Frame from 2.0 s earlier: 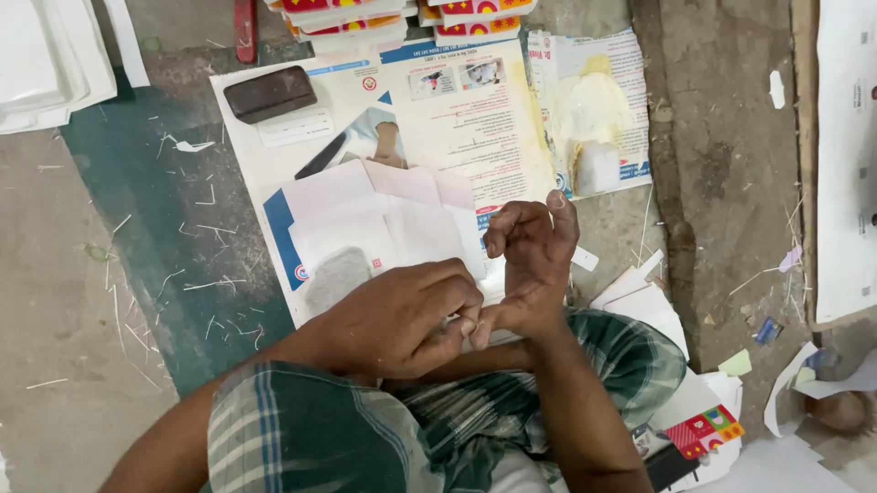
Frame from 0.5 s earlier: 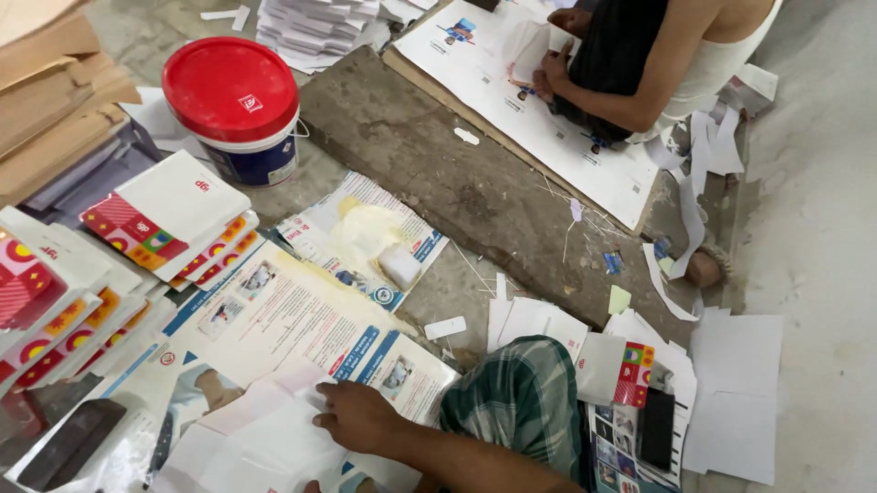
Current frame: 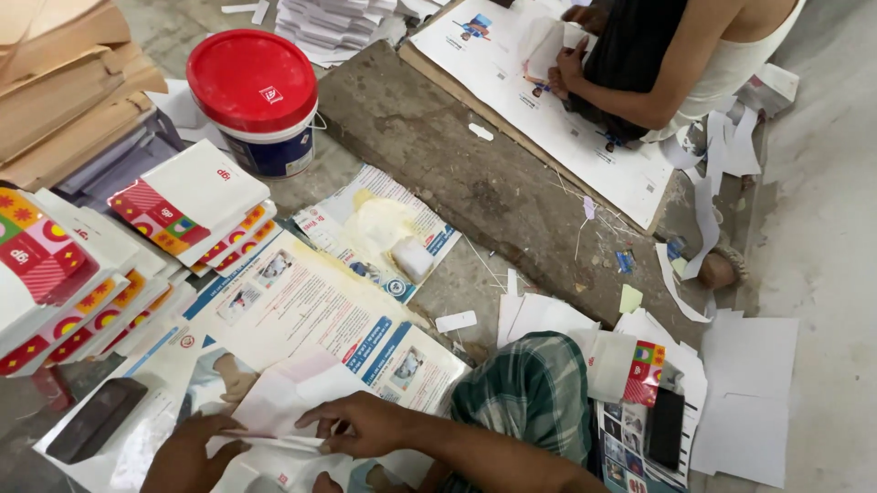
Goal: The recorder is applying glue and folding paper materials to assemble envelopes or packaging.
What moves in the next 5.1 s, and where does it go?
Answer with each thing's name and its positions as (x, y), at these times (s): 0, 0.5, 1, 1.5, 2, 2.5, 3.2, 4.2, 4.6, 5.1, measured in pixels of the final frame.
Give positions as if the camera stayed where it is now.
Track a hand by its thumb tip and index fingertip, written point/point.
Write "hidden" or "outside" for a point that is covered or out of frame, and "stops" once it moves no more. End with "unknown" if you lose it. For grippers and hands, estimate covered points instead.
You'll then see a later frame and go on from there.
stack of white paper envelopes with colorful patterned band: (281, 427) (247, 438) (239, 448) (233, 440) (234, 440) (236, 434) (233, 435) (231, 433) stops
left hand: (248, 456)/(236, 416) (197, 484)/(193, 462) (211, 472)/(192, 463) (207, 474)/(190, 462) (207, 470)/(189, 461) (208, 468)/(187, 461) (207, 468)/(185, 462) (202, 465)/(180, 459) (204, 468)/(185, 461) (200, 469)/(180, 465)
right hand: (328, 447)/(301, 425) (310, 424)/(307, 408) (314, 408)/(305, 399) (306, 418)/(303, 405) (300, 409)/(294, 395) (308, 413)/(304, 396) (301, 412)/(292, 403) (293, 414)/(284, 402) (295, 410)/(286, 398) (294, 422)/(290, 403)

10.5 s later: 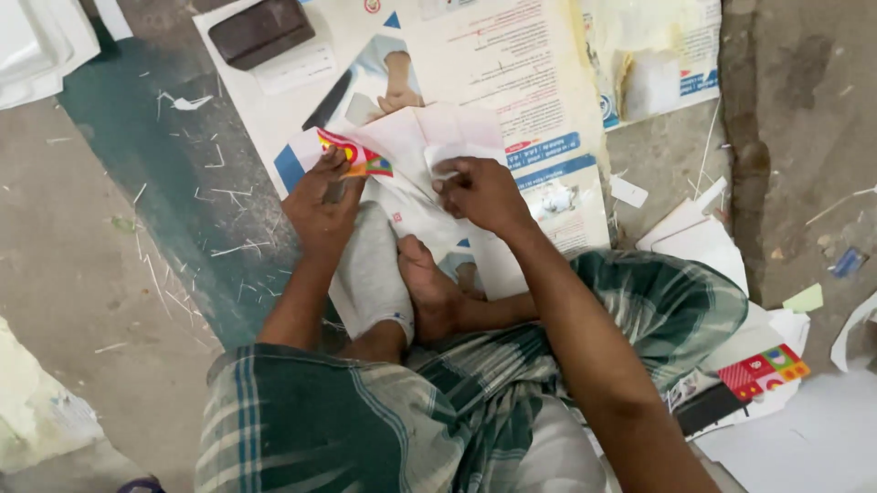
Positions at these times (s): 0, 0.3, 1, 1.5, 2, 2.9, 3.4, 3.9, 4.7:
stack of white paper envelopes with colorful patterned band: (407, 167) (409, 169) (408, 174) (408, 177) (404, 169) (408, 164) (399, 160) (395, 160) (408, 143)
left hand: (361, 177)/(345, 162) (358, 178)/(342, 170) (359, 180)/(344, 158) (367, 174)/(351, 164) (357, 171)/(340, 159) (366, 171)/(343, 150) (360, 163)/(337, 143) (348, 163)/(331, 148) (338, 183)/(316, 162)
right hand: (442, 190)/(446, 175) (440, 192)/(444, 171) (448, 167)/(443, 162) (437, 180)/(439, 163) (443, 188)/(443, 159) (440, 157)/(432, 139) (442, 150)/(435, 140) (420, 162)/(427, 143) (441, 150)/(436, 138)

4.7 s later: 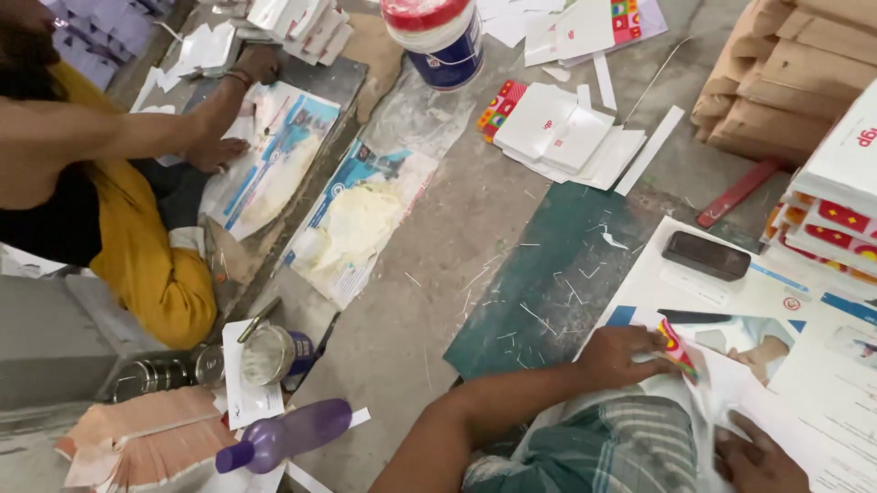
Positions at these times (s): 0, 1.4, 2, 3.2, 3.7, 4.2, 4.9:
stack of white paper envelopes with colorful patterned band: (719, 408) (733, 407) (740, 407) (745, 406) (725, 403) stops
left hand: (667, 377)/(661, 352) (682, 387)/(677, 362) (682, 389)/(673, 364) (688, 379)/(676, 351) (680, 377)/(665, 349) (678, 374)/(664, 347) (671, 368)/(658, 343)
right hand: (725, 442)/(726, 429) (749, 425)/(754, 421) (750, 437)/(769, 426) (746, 448)/(739, 431) (733, 441)/(743, 430) (731, 444)/(734, 422) (725, 431)/(729, 406)

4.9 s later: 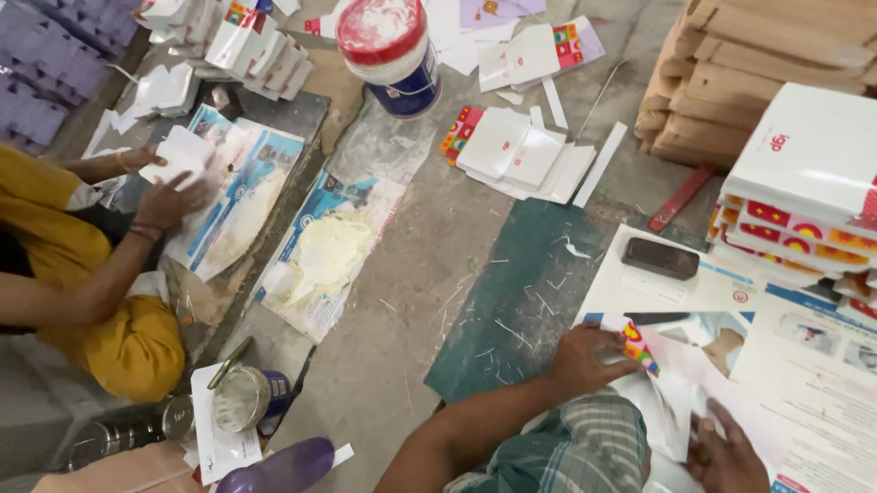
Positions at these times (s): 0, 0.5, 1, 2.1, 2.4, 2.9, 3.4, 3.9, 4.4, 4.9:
stack of white paper envelopes with colorful patterned band: (681, 400) (670, 396) (663, 392) (664, 398) (660, 391) (657, 397) (674, 404) (681, 417) (695, 428) (685, 418)
left hand: (634, 368)/(620, 345) (631, 368)/(615, 345) (627, 362)/(612, 339) (631, 370)/(615, 349) (633, 368)/(617, 349) (628, 368)/(609, 351) (635, 368)/(614, 349) (648, 370)/(645, 337) (677, 442)/(695, 392) (654, 479)/(696, 400)
right hand: (691, 426)/(692, 401) (676, 432)/(679, 421) (676, 416)/(679, 402) (685, 411)/(680, 396) (672, 421)/(681, 400) (676, 422)/(673, 414) (679, 418)/(689, 407) (684, 424)/(693, 413) (844, 450)/outside (684, 458)/(713, 420)

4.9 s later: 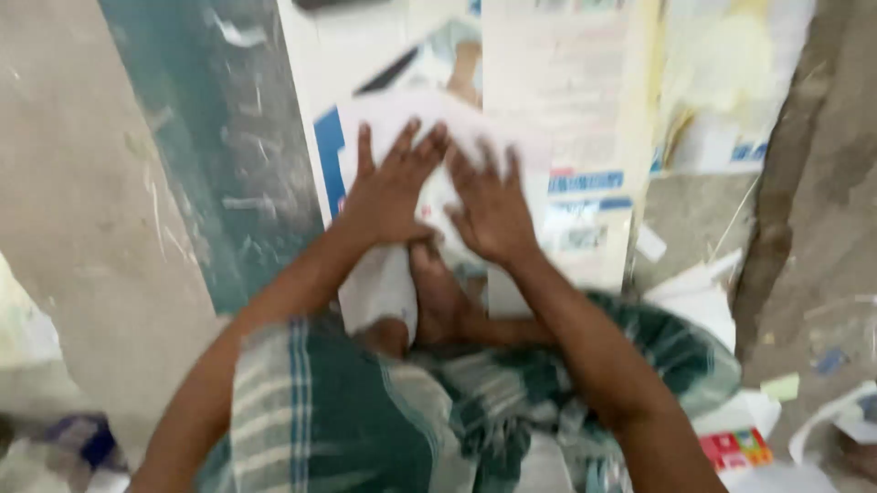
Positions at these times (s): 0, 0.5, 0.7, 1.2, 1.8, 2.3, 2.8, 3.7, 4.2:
stack of white paper envelopes with colorful patterned band: (438, 171) (429, 136) (455, 183) (443, 210) (437, 198) (412, 180) (459, 194) (400, 224) (391, 216)
left hand: (441, 239)/(441, 143) (398, 179)/(420, 149) (400, 156)/(392, 98) (399, 222)/(396, 178) (402, 191)/(388, 142) (407, 132)/(418, 89) unknown
right hand: (451, 212)/(458, 161) (522, 165)/(549, 149) (509, 194)/(525, 191) (493, 239)/(494, 223) (456, 229)/(482, 190) (449, 220)/(477, 202) (558, 148)/(549, 123) (506, 179)/(445, 143) (498, 170)/(439, 135)

